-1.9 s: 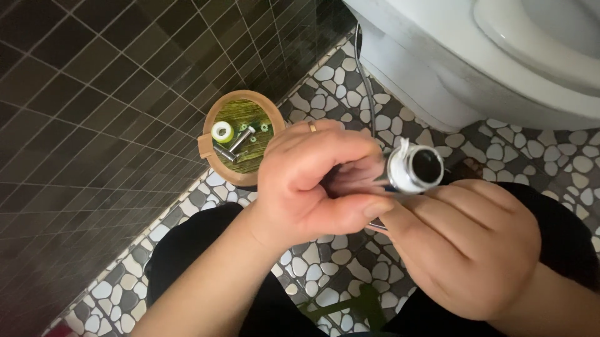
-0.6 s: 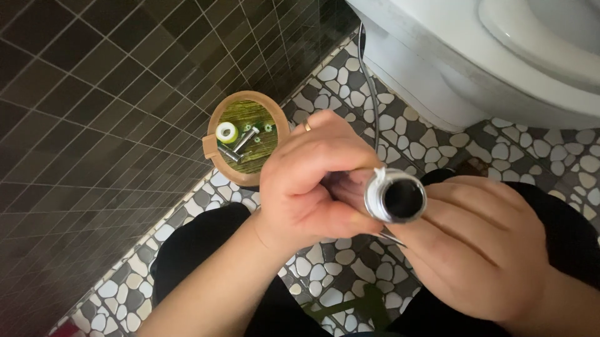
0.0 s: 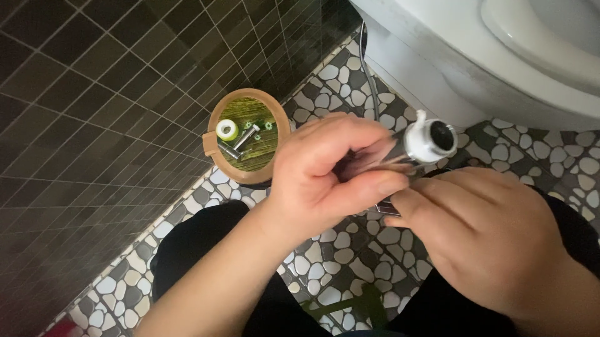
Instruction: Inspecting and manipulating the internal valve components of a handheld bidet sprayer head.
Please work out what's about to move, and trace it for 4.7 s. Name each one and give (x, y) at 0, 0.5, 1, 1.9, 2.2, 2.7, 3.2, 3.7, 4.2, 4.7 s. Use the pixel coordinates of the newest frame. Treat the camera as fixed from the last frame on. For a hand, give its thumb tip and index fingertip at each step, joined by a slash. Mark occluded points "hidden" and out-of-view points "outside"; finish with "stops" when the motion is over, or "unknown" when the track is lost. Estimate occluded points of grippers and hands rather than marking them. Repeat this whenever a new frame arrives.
chrome handheld bidet sprayer: (380, 157) (387, 151) (386, 151) (379, 142) (376, 143) (373, 143) (382, 148) (372, 156) (366, 146) (359, 151)
left hand: (406, 182)/(390, 150) (419, 164)/(399, 158) (417, 159)/(398, 170) (410, 142)/(382, 164) (403, 131)/(378, 163) (391, 128)/(375, 150) (377, 133)/(378, 128) (367, 123)/(371, 145) (353, 106)/(370, 96) (353, 103)/(356, 99)
right hand: (395, 215)/(394, 199) (394, 208)/(390, 191) (393, 205)/(390, 207) (393, 192)/(386, 195) (379, 191)/(386, 195) (372, 202)/(381, 167) (395, 187)/(392, 158) (370, 181)/(391, 155) (408, 164)/(398, 150) (386, 185)/(389, 151)

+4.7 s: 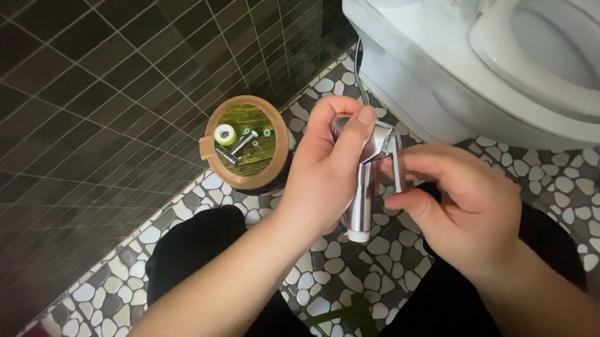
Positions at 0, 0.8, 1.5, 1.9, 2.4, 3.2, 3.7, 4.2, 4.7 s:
chrome handheld bidet sprayer: (366, 164) (365, 166) (362, 166) (361, 159) (364, 158) (359, 178) (366, 160) (364, 153) (343, 149)
left hand: (363, 119)/(364, 116) (365, 122)/(362, 125) (363, 124)/(360, 123) (359, 124)/(353, 108) (367, 129)/(354, 115) (341, 123)/(357, 117) (355, 132)/(356, 132) (351, 128)/(351, 128) (309, 104)/(329, 107)
right hand: (389, 197)/(393, 165) (391, 201)/(392, 163) (385, 204)/(383, 159) (391, 194)/(382, 146) (386, 184)/(371, 161) (362, 230)/(375, 194) (385, 189)/(374, 178) (378, 174)/(369, 166) (375, 160)/(352, 147)

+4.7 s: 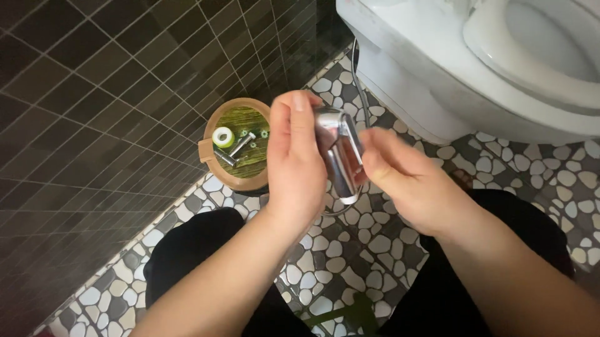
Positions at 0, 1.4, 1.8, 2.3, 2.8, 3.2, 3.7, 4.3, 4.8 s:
chrome handheld bidet sprayer: (335, 148) (375, 136) (386, 144) (394, 154) (387, 165) (394, 178) (393, 178) (385, 159) (369, 162)
left hand: (298, 104)/(318, 107) (357, 144)/(367, 85) (365, 166)/(375, 87) (364, 180)/(379, 99) (367, 153)/(378, 129) (363, 147)/(384, 138) (362, 144)/(383, 132) (385, 166)/(389, 127) (358, 143)/(362, 118)
right hand: (367, 157)/(345, 146) (383, 188)/(379, 127) (385, 195)/(406, 125) (380, 198)/(410, 137) (419, 165)/(414, 137) (431, 163)/(436, 142) (419, 170)/(433, 152) (416, 179)/(409, 140) (394, 187)/(387, 176)

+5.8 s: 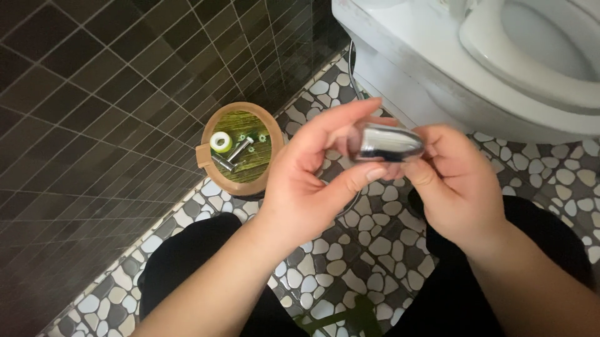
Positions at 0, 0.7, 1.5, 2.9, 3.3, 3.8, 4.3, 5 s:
chrome handheld bidet sprayer: (384, 144) (373, 137) (376, 143) (352, 148) (342, 158) stops
left hand: (385, 174)/(372, 102) (359, 154)/(357, 109) (379, 156)/(355, 173) (345, 116)/(351, 104) (333, 113)/(342, 114) (337, 119)/(342, 117) (328, 109)/(338, 117) (332, 112)/(340, 121)
right hand: (409, 165)/(400, 141) (399, 129)/(381, 146) (391, 118)/(393, 154) (375, 184)/(368, 119) (362, 194)/(364, 125) (361, 196)/(363, 128) (355, 194)/(361, 125) (361, 190)/(362, 124)

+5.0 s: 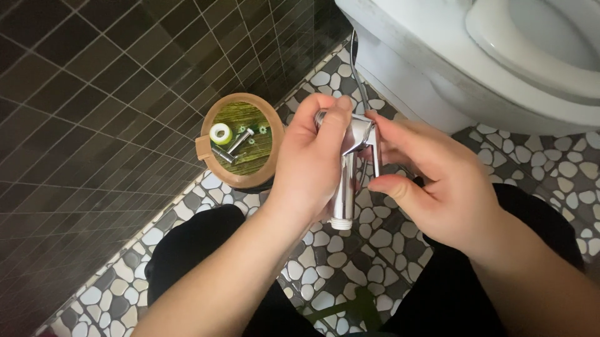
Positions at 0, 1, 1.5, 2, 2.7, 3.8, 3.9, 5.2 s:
chrome handheld bidet sprayer: (349, 159) (369, 170) (407, 163) (424, 166) (426, 166) (429, 172) (425, 174) (392, 167)
left hand: (339, 105)/(348, 116) (346, 109)/(375, 137) (368, 118)/(405, 142) (374, 122)/(402, 142) (370, 121)/(399, 146) (376, 127)/(400, 126) (374, 126)/(400, 126) (363, 147)/(384, 113)
right hand: (369, 188)/(372, 119) (395, 159)/(402, 123) (447, 129)/(427, 112) (470, 130)/(443, 113) (474, 136)/(441, 113) (478, 139)/(439, 112) (474, 144)/(437, 114) (444, 205)/(430, 153)

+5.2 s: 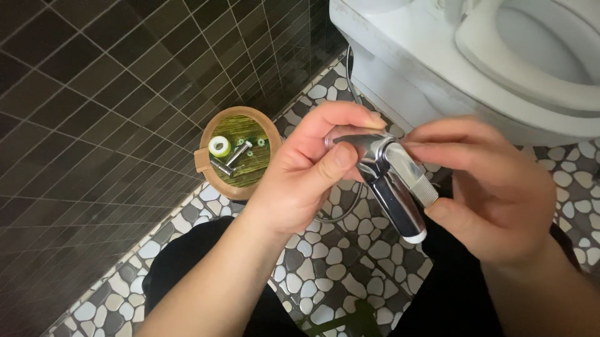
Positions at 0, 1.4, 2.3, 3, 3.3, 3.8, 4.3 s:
chrome handheld bidet sprayer: (381, 171) (373, 165) (348, 151) (358, 150) (355, 150) (348, 148) (350, 144)
left hand: (352, 152)/(372, 121) (356, 145)/(372, 117) (327, 115)/(344, 102) (339, 118)/(353, 100) (336, 117)/(350, 101) (322, 113)/(338, 106) (328, 113)/(338, 103)
right hand: (432, 207)/(416, 158) (414, 202)/(414, 172) (371, 193)/(373, 149) (354, 192)/(392, 159) (350, 185)/(391, 121) (341, 182)/(383, 117) (346, 176)/(382, 117)

